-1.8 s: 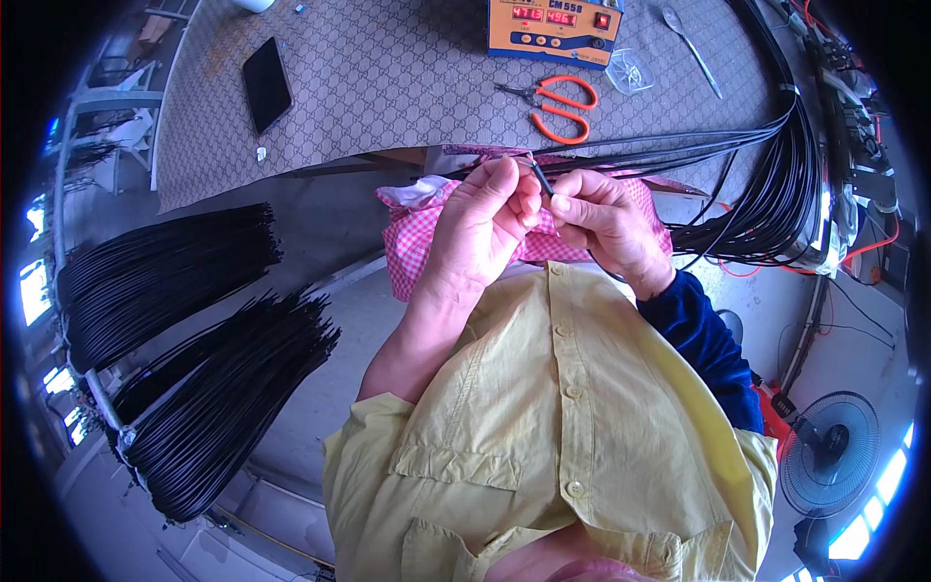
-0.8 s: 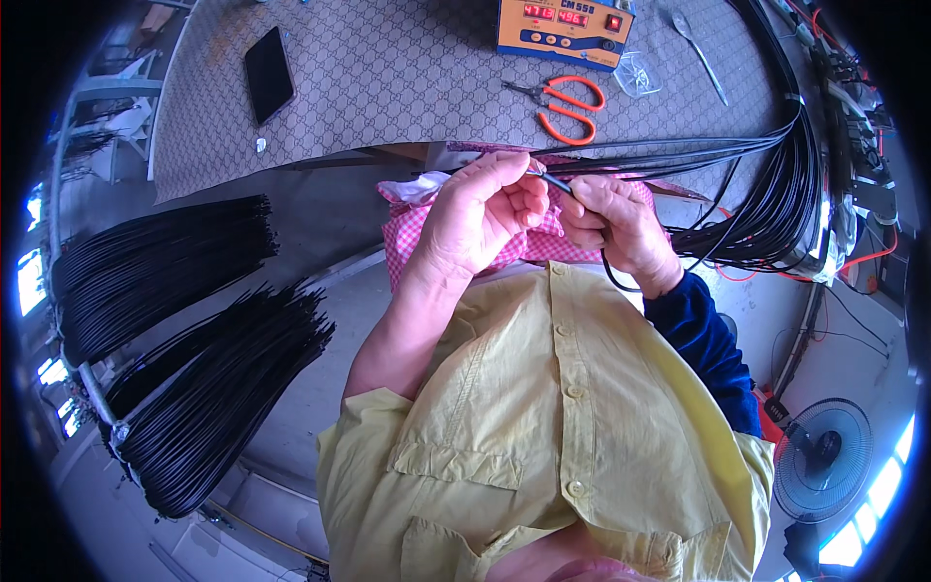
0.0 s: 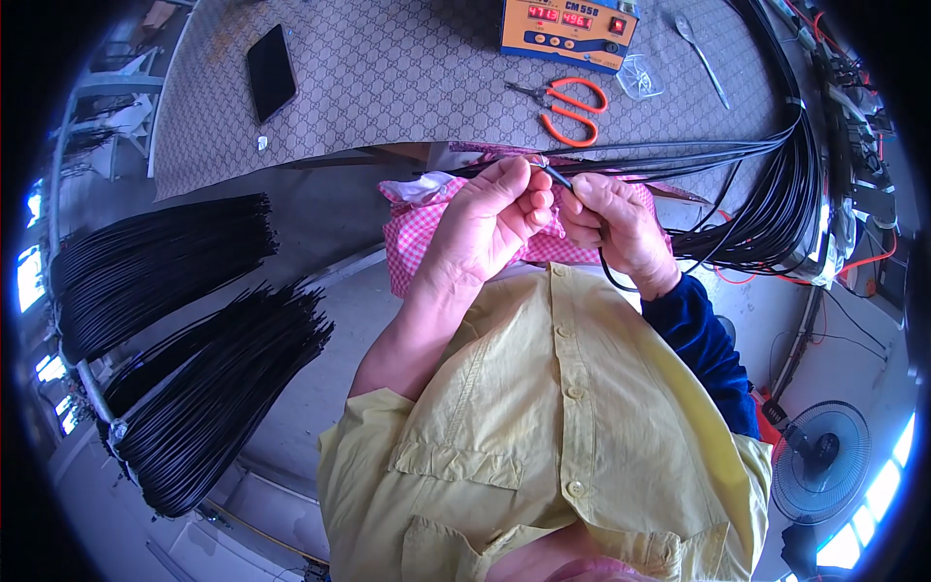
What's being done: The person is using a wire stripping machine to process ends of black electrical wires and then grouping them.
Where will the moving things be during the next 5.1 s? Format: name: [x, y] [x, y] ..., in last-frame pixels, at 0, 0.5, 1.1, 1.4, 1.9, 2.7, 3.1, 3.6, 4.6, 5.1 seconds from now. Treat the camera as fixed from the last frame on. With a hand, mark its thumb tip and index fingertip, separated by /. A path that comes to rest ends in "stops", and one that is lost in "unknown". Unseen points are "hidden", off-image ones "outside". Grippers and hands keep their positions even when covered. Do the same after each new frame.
black cable with stripped end: [561, 179] [559, 179] [553, 189] [558, 189] [560, 198] [554, 182] [564, 175] [578, 175] [585, 161] [584, 159]
left hand: [512, 162]/[532, 165] [507, 162]/[531, 170] [503, 163]/[525, 174] [508, 169]/[531, 173] [507, 169]/[530, 176] [520, 163]/[530, 162] [508, 149]/[535, 158] [534, 141]/[556, 159] [525, 139]/[552, 150] [532, 136]/[559, 144]

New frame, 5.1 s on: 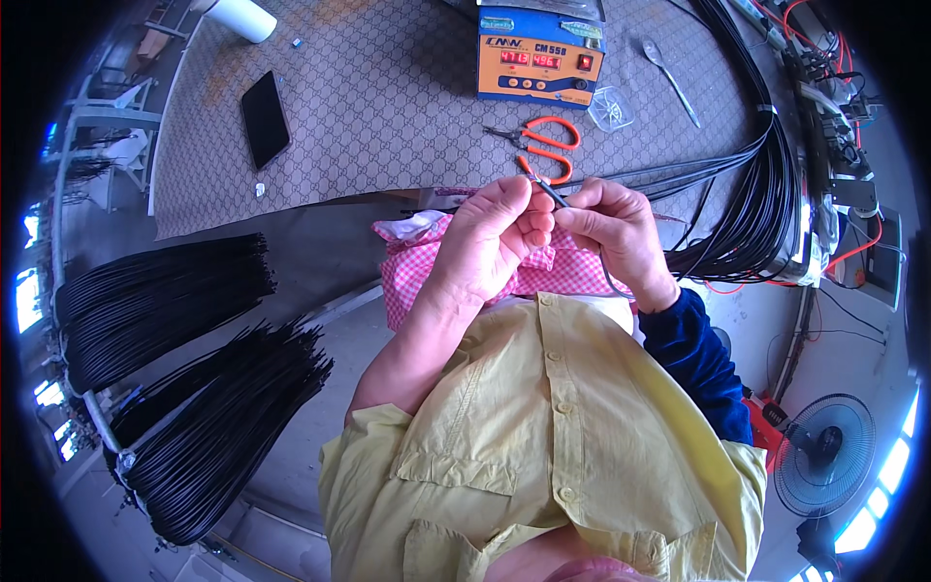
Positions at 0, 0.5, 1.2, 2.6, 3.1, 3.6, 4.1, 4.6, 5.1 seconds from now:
black cable with stripped end: [557, 198] [632, 115] [630, 109] outside outside outside outside outside outside
left hand: [508, 181]/[534, 186] [504, 194]/[520, 191] [501, 202]/[516, 200] [490, 194]/[503, 192] stops
right hand: [566, 214]/[571, 212] [650, 126]/[647, 119] [645, 102]/[642, 102] outside outside outside outside outside outside

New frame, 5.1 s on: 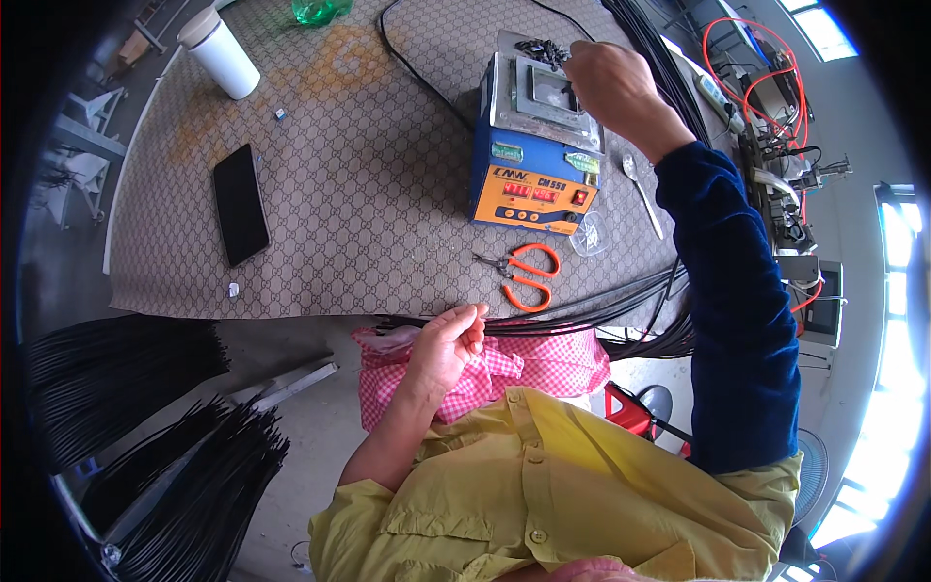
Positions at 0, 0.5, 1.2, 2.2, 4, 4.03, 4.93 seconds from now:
black cable with stripped end: [573, 92] [562, 92] [572, 90] [581, 101] [570, 99] [571, 100] [539, 254]
right hand: [581, 70]/[580, 71] [572, 76]/[572, 78] [582, 74]/[581, 72] [598, 103]/[580, 114] [589, 102]/[588, 102] [588, 102]/[589, 99] [546, 260]/[547, 254]

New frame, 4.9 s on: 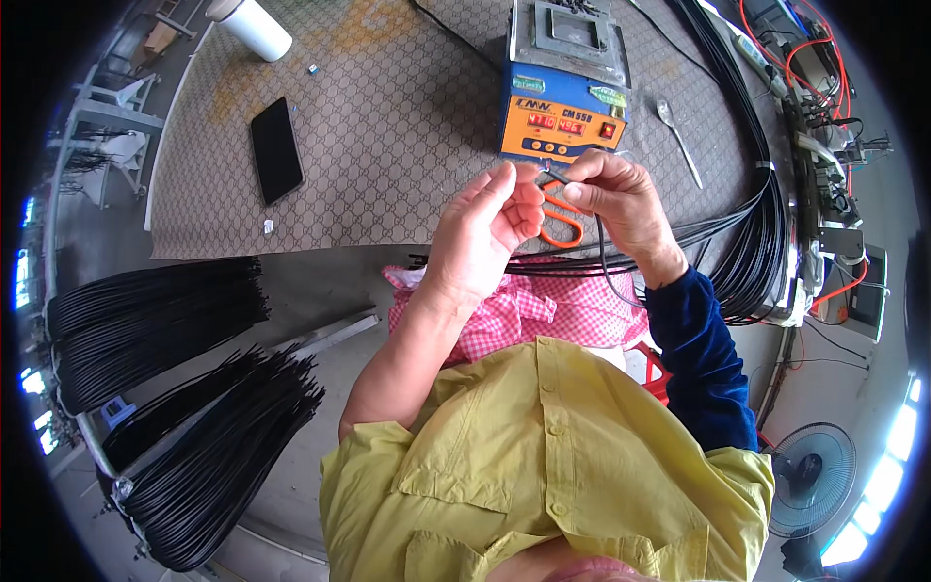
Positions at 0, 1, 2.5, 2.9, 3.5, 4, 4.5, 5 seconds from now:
black cable with stripped end: [561, 179] [555, 209] [574, 241] [578, 250] [606, 271] [535, 287] [515, 283] [518, 285]
orange-handled snips: [554, 214] [554, 214] [554, 214] [554, 214] [554, 214] [548, 205] [575, 224] [564, 269]
left hand: [501, 169]/[529, 172] [509, 192]/[534, 195] [534, 208]/[556, 226] [542, 219]/[561, 233] [583, 265]/[591, 250] [517, 267]/[528, 251] [501, 256]/[509, 241] [511, 257]/[516, 250]
right hand: [570, 188]/[572, 181] [561, 218]/[561, 210] [582, 247]/[580, 243] [586, 258]/[586, 253] [611, 278]/[607, 274] [568, 217]/[562, 199] [553, 225]/[545, 208] [540, 275]/[534, 271]

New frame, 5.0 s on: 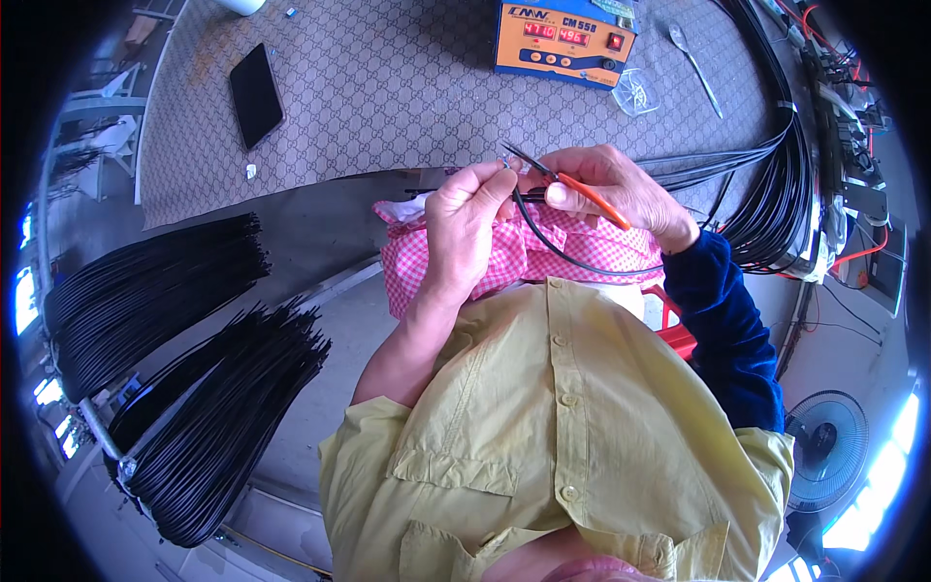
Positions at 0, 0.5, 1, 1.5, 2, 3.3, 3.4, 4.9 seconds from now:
black cable with stripped end: [521, 205] [521, 206] [521, 207] [522, 208] [531, 195] [424, 210] [424, 210] hidden
orange-handled snips: [573, 186] [575, 185] [574, 186] [569, 187] [561, 120] [566, 126] stops
left hand: [511, 174]/[518, 168] [509, 174]/[517, 167] [509, 173]/[517, 167] [506, 170]/[514, 163] [506, 164]/[516, 152] [450, 216]/[468, 221] [450, 218]/[466, 223] [500, 199]/[520, 214]
right hand: [545, 191]/[539, 191] [543, 188]/[545, 200] [542, 189]/[540, 194] [537, 190]/[536, 187] [566, 154]/[558, 132] [630, 282]/[630, 275] [629, 283]/[629, 275] [551, 262]/[556, 261]

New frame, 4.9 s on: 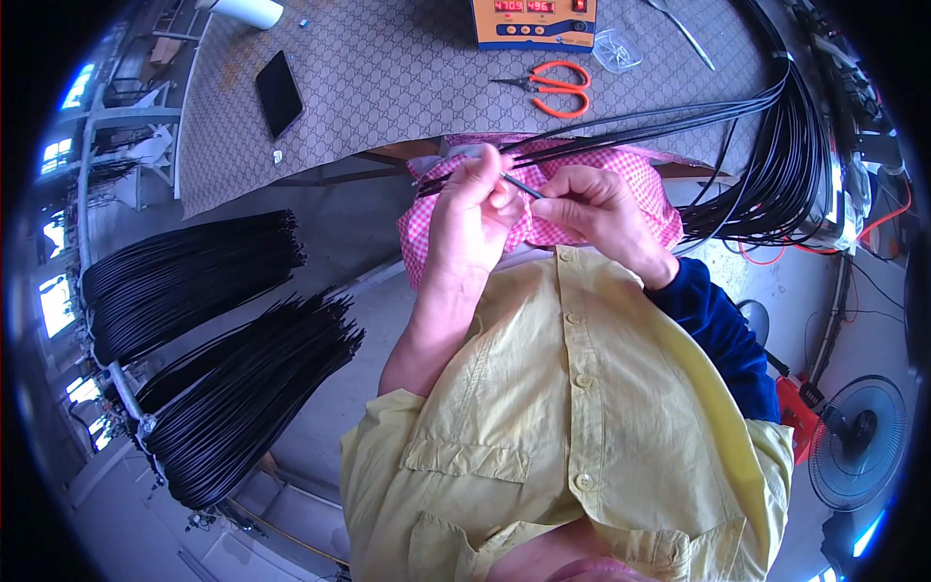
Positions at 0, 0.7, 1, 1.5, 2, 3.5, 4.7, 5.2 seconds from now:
black cable with stripped end: [527, 189] [539, 194] [533, 185] [537, 184] [541, 178] [535, 172] stops
left hand: [481, 148]/[503, 162] [511, 174]/[513, 174] [483, 149]/[495, 161] [511, 172]/[513, 166] [509, 164]/[524, 154] [491, 142]/[511, 160] stops
right hand: [540, 206]/[546, 207] [559, 200]/[551, 216] [553, 192]/[550, 210] [556, 191]/[559, 200] [560, 183]/[551, 201] [552, 184]/[555, 189] [551, 184]/[554, 181] [548, 184]/[552, 181]

